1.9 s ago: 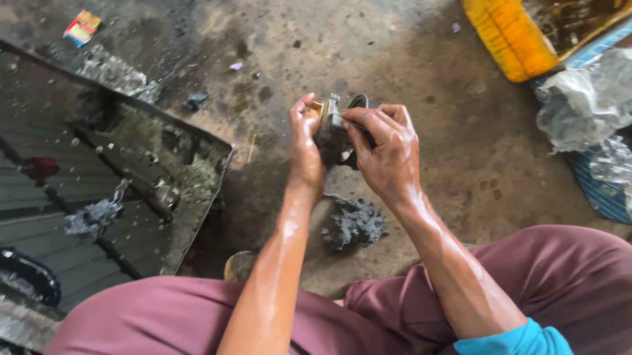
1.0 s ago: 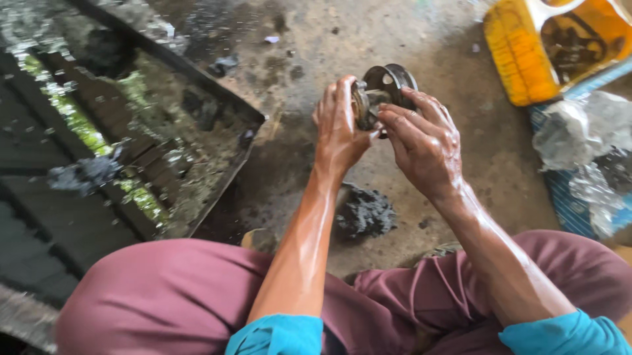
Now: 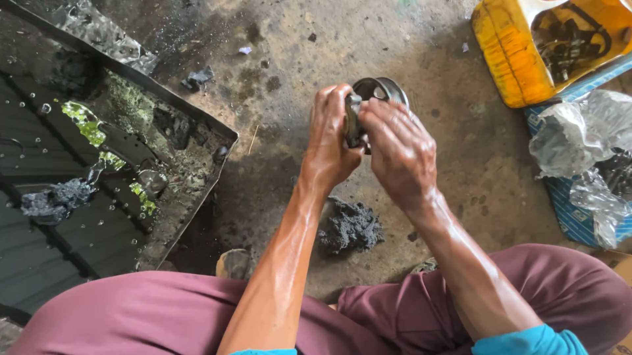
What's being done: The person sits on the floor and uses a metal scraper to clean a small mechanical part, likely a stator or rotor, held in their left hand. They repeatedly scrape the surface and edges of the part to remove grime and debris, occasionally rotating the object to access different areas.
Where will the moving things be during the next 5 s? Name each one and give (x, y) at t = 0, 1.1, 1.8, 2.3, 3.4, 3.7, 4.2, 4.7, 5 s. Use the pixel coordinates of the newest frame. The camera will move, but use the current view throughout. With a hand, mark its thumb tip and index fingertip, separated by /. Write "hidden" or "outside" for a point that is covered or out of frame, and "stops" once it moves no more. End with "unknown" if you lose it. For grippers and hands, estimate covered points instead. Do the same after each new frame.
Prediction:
metal water pump with black ribbed pulley: (371, 108) (375, 103) (372, 108) (370, 112) (367, 110) (363, 108) (352, 124) (381, 147) (385, 149)
flat metal scraper blade: hidden hidden hidden hidden hidden (404, 106) (395, 93) (396, 100) (433, 113)
left hand: (353, 138)/(347, 86) (358, 128)/(350, 84) (355, 141)/(349, 86) (352, 130)/(352, 88) (370, 135)/(348, 75) (374, 141)/(340, 87) (381, 171)/(349, 133) (364, 183)/(398, 107) (389, 188)/(386, 114)
right hand: (374, 129)/(365, 116) (373, 140)/(365, 124) (371, 138)/(366, 123) (373, 132)/(368, 119) (387, 97)/(386, 84) (406, 106)/(404, 100) (407, 100)/(409, 97) (409, 108)/(411, 105) (439, 113)/(445, 115)

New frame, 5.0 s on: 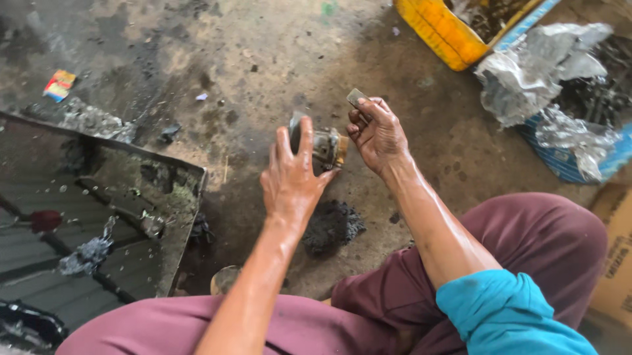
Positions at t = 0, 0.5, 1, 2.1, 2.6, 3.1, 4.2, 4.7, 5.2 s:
flat metal scraper blade: (357, 102) (356, 120) (352, 127) (360, 132) (359, 130) (355, 131) (355, 126) (355, 128) (350, 126)
left hand: (336, 177)/(306, 116) (328, 163)/(314, 132) (331, 155)/(324, 140) (334, 161)/(331, 149) (333, 161)/(331, 148) (333, 161)/(331, 149) (331, 161)/(330, 149) (331, 161)/(330, 148) (329, 154)/(326, 147)
right hand: (362, 101)/(369, 100) (348, 128)/(350, 125) (341, 131)/(341, 134) (349, 139)/(352, 143) (349, 135)/(347, 140) (349, 139)/(348, 144) (348, 134)/(354, 145) (342, 136)/(344, 141) (339, 135)/(341, 137)

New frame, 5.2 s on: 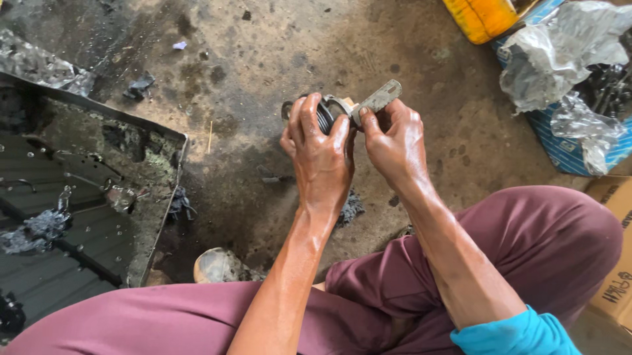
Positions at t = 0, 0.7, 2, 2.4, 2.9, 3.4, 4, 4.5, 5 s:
metal water pump with black ribbed pulley: (324, 116) (318, 116) (324, 111) (327, 106) (328, 104) (330, 108) (326, 105) (326, 102) (326, 100)
flat metal scraper blade: (376, 102) (374, 99) (376, 79) (369, 80) (367, 83) (367, 83) (367, 75) (368, 81) (366, 82)
left hand: (350, 133)/(346, 125) (347, 132)/(344, 121) (345, 128)/(339, 110) (344, 125)/(341, 109) (344, 122)/(340, 107) (346, 125)/(341, 106) (345, 122)/(338, 108) (348, 120)/(337, 102) (352, 113)/(339, 98)
right hand: (363, 111)/(363, 114) (360, 107)/(362, 112) (362, 92)/(359, 93) (361, 96)/(356, 97) (356, 103)/(356, 101) (358, 97)/(357, 98) (358, 95)/(354, 95) (358, 92)/(353, 93) (355, 91)/(351, 93)

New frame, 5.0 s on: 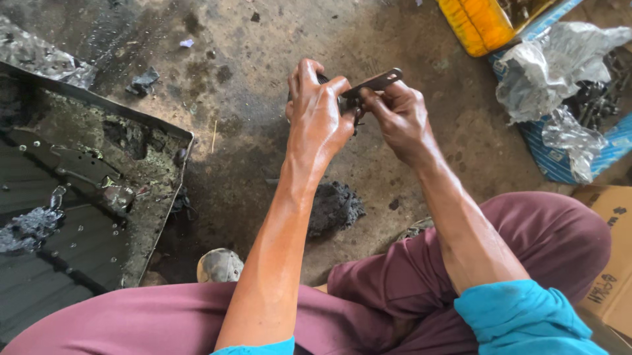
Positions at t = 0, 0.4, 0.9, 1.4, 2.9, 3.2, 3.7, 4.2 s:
metal water pump with black ribbed pulley: (334, 101) (337, 100) (332, 101) (335, 102) (343, 104) stops
flat metal scraper blade: (373, 85) (392, 81) (382, 93) (385, 89) hidden hidden hidden hidden
left hand: (358, 115)/(347, 99) (357, 107)/(343, 91) (347, 129)/(329, 66) (349, 130)/(335, 72) (344, 114)/(355, 96) stops
right hand: (363, 93)/(358, 95) (378, 89)/(373, 86) (373, 90)/(392, 78) (380, 95)/(389, 74) (371, 132)/(369, 120) (374, 131)/(369, 118) (378, 134)/(371, 119) (371, 142)/(368, 126)

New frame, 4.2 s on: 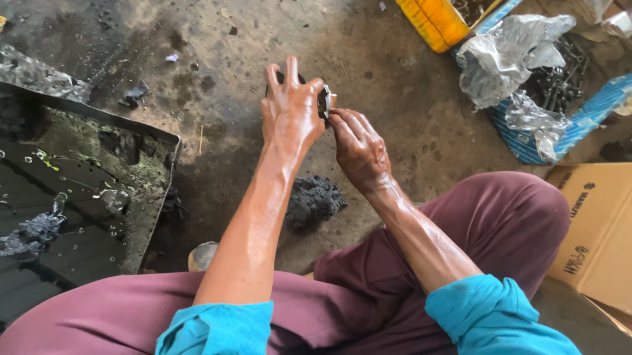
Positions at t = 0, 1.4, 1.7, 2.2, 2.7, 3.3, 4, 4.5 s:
right hand: (338, 130)/(332, 115) (329, 118)/(330, 110) (334, 118)/(335, 114) (329, 116)/(331, 111) (331, 112)/(332, 106) (327, 119)/(326, 114) (329, 117)/(327, 112) (327, 112)/(327, 106)

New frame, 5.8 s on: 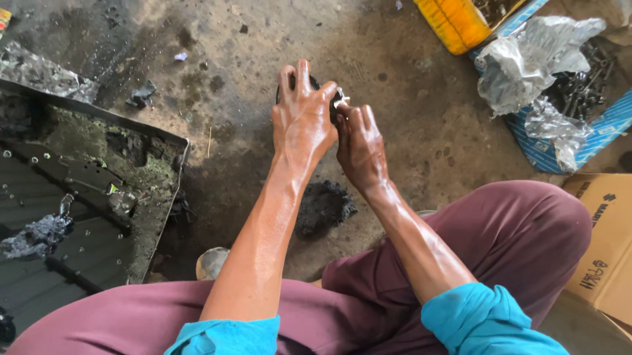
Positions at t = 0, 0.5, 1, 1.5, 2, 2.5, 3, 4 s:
flat metal scraper blade: (342, 104) (347, 93) (346, 101) (355, 115) (353, 108) (354, 107) (345, 85) (338, 102)
left hand: (321, 117)/(330, 93) (320, 117)/(335, 89) (319, 117)/(333, 89) (327, 116)/(331, 92) (321, 115)/(326, 90) (320, 115)/(325, 89) (335, 121)/(319, 65) (321, 112)/(310, 66)
right hand: (341, 119)/(342, 109) (346, 111)/(350, 94) (345, 115)/(345, 103) (351, 107)/(350, 99) (341, 99)/(346, 92) (343, 94)/(347, 92) (351, 92)/(352, 92) (338, 90)/(346, 92)

